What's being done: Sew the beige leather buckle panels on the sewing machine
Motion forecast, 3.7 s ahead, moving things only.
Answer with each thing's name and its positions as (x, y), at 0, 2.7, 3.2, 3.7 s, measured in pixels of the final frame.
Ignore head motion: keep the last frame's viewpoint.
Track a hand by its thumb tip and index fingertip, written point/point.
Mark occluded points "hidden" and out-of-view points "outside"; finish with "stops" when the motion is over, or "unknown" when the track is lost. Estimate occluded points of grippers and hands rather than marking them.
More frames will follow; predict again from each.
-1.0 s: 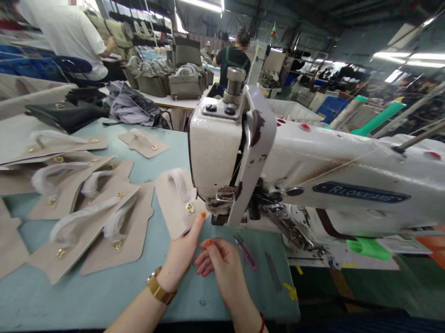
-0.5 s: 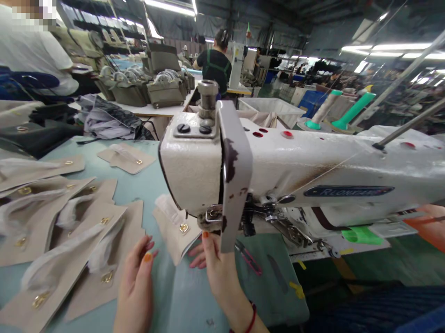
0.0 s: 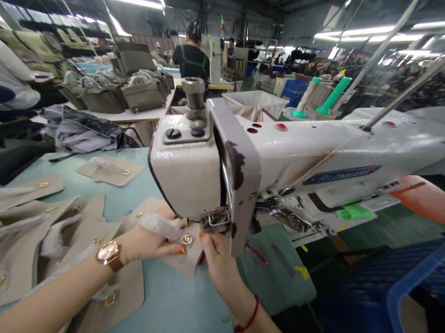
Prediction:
beige leather panel with handle and gold buckles: (161, 233) (166, 240) (152, 245) (154, 249)
right hand: (205, 234)/(208, 254) (210, 226)/(201, 243) (208, 260)/(197, 285) (205, 263)/(195, 289)

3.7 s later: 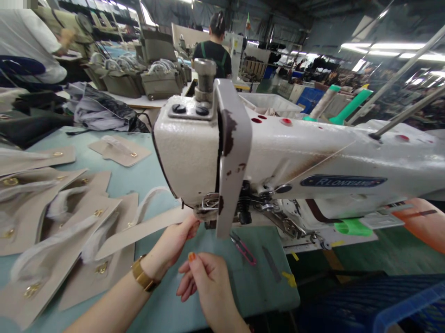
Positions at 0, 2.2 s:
beige leather panel with handle and gold buckles: (147, 228) (168, 277)
left hand: (201, 213)/(188, 230) (204, 214)/(210, 206)
right hand: (193, 249)/(180, 273) (196, 225)/(192, 242)

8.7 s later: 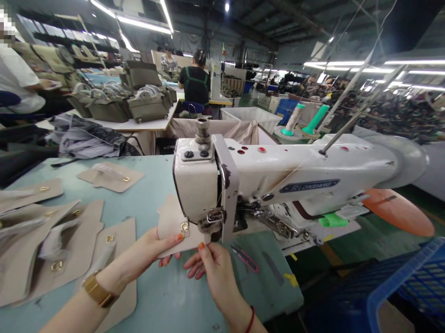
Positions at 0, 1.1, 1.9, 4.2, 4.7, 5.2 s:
beige leather panel with handle and gold buckles: (179, 225) (174, 222) (162, 249) (173, 269) (173, 269) (177, 265)
pink thread snips: (245, 259) (245, 259) (245, 259) (210, 246) (233, 252) (253, 258)
left hand: (185, 236)/(182, 248) (182, 230)/(180, 240) (193, 257)/(193, 280) unknown
right hand: (204, 240)/(191, 260) (198, 232)/(184, 255) (203, 238)/(202, 264) (215, 254)/(215, 250) unknown

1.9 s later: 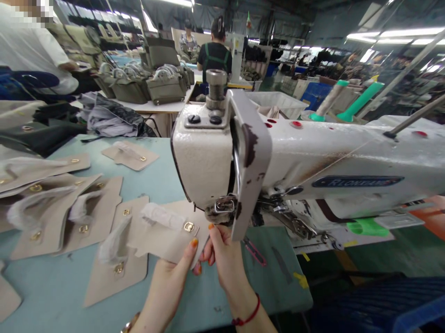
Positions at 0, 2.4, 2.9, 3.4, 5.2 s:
beige leather panel with handle and gold buckles: (169, 229) (180, 249) (180, 249) (183, 247) (166, 237)
pink thread snips: (255, 253) (217, 234) (240, 243) (261, 252) (261, 252)
right hand: (211, 225)/(208, 250) (222, 242)/(222, 238) unknown

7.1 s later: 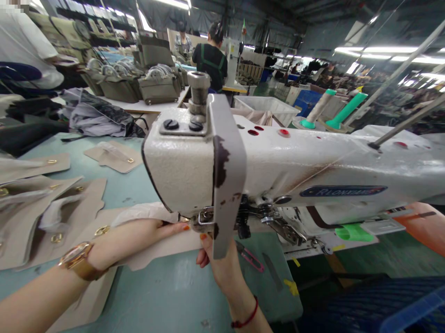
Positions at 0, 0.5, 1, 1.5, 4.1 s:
beige leather panel with handle and gold buckles: (149, 233) (143, 223) (156, 234) (151, 240) (147, 285)
right hand: (202, 232)/(200, 253) (203, 227)/(198, 245) (204, 228)/(198, 250) (204, 231)/(201, 248) (190, 237)/(196, 257)

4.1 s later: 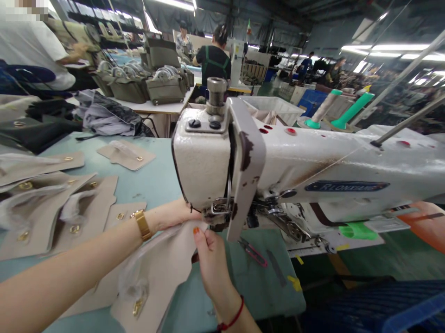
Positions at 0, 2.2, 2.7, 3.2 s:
beige leather panel with handle and gold buckles: (160, 273) (199, 282) (198, 270) (196, 258)
right hand: (199, 231)/(204, 250) (209, 252)/(210, 268) (210, 235)/(211, 251) (209, 228)/(208, 244)

